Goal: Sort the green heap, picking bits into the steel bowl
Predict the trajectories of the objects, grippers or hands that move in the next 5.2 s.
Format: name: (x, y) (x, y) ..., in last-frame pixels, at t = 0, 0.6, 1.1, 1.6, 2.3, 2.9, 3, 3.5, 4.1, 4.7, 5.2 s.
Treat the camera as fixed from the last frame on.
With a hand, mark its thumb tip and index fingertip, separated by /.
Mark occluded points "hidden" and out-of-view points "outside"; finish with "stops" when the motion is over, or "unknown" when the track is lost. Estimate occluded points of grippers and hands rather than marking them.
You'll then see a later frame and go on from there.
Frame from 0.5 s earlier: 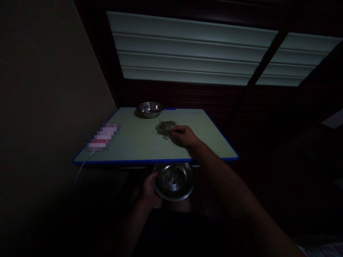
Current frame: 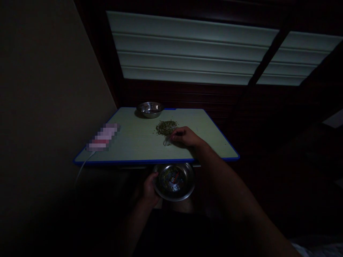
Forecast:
clear plastic scraper: (168, 140) (175, 139) (171, 151) (173, 154) (173, 154) (173, 134) (174, 132) (170, 132) (171, 133) (175, 130) (177, 133)
right hand: (172, 139)/(171, 138) (179, 140)/(177, 136) (173, 151)/(169, 146) (172, 154)/(168, 149) (174, 152)/(170, 147) (174, 135)/(172, 135) (174, 133)/(172, 133) (172, 133)/(168, 132) (175, 133)/(171, 133) (180, 131)/(178, 132) (180, 132)/(179, 133)

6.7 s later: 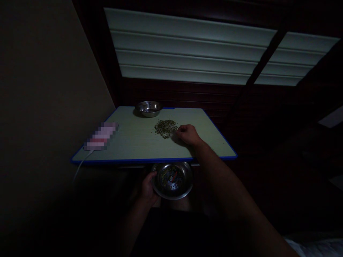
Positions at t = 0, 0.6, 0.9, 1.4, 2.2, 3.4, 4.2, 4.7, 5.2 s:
right hand: (178, 133)/(176, 135) (177, 132)/(177, 134) (177, 132)/(177, 134) (176, 133)/(175, 135) (175, 133)/(174, 134) (173, 135)/(171, 136) (171, 133)/(170, 134) stops

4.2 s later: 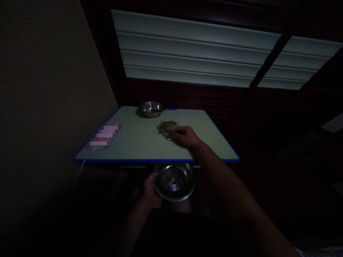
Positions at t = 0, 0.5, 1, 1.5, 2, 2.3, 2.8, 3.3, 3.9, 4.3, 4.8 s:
clear plastic scraper: (172, 135) (173, 134) (170, 134) (168, 138) (172, 143) (179, 136) (177, 145) (172, 151) (172, 156) (169, 139) (175, 132)
right hand: (173, 134)/(172, 135) (173, 135)/(172, 135) (171, 135)/(170, 135) (171, 138)/(171, 137) (174, 141)/(174, 141) (181, 137)/(181, 136) (178, 146)/(179, 143) (172, 151)/(172, 148) (172, 155)/(170, 152) (174, 140)/(174, 138) (179, 133)/(176, 133)

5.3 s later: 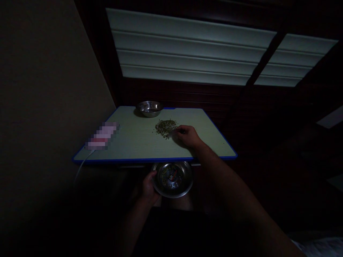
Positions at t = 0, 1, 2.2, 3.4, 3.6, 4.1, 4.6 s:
clear plastic scraper: (173, 131) (171, 133) (167, 134) (164, 137) (164, 139) (167, 142) (173, 135)
right hand: (176, 134)/(173, 133) (175, 135)/(172, 134) (171, 136)/(169, 134) (168, 138)/(165, 136) (168, 139)/(165, 137) (171, 142)/(169, 140) (178, 137)/(175, 133)

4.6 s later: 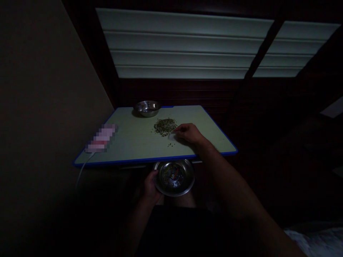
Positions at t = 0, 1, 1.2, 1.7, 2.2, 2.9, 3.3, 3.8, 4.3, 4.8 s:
clear plastic scraper: (173, 134) (169, 151) (170, 152) (171, 143) (174, 127) (174, 129) (174, 131) (173, 132) (173, 129) (172, 129)
right hand: (177, 135)/(174, 132) (168, 151)/(165, 147) (169, 152)/(166, 147) (171, 140)/(170, 136) (178, 129)/(178, 129) (177, 130)/(175, 130) stops

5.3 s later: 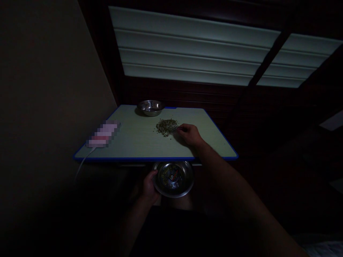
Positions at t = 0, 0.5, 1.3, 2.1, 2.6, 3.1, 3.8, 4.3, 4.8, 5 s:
clear plastic scraper: (174, 129) (174, 129) (172, 130) (172, 132) (172, 133) (172, 132) (173, 133) (173, 134) (172, 137) (170, 139)
right hand: (178, 131)/(176, 131) (177, 131)/(175, 131) (176, 132)/(174, 132) (175, 133)/(173, 132) (176, 133)/(174, 133) (176, 133)/(175, 134) (176, 133)/(175, 134) (176, 134)/(175, 134) (174, 137)/(174, 136) (174, 139)/(174, 137)

